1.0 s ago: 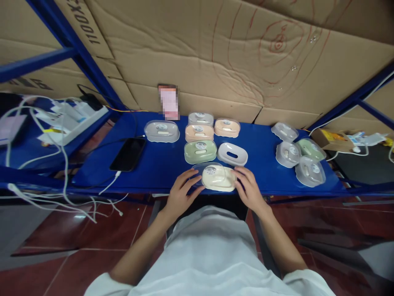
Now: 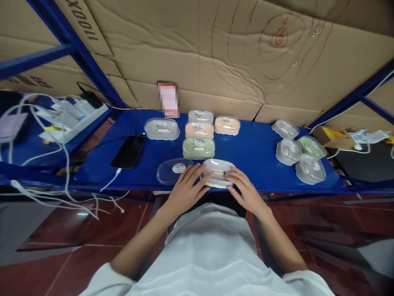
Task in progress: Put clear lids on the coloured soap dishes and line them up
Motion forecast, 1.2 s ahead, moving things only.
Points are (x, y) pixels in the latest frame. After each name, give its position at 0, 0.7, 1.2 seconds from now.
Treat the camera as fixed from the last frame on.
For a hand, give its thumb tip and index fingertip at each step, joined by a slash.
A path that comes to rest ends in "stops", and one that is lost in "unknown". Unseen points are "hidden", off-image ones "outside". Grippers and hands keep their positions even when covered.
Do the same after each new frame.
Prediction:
cream soap dish base: (217, 178) (226, 168) (230, 159)
white slotted soap dish insert: (217, 172) (226, 163) (229, 155)
clear lid with round sticker: (175, 171) (193, 174) (230, 152)
left hand: (205, 186)/(210, 175) (186, 187)/(190, 176) (225, 160)/(228, 152)
right hand: (229, 189)/(224, 179) (237, 178)/(232, 169) (238, 173)/(247, 154)

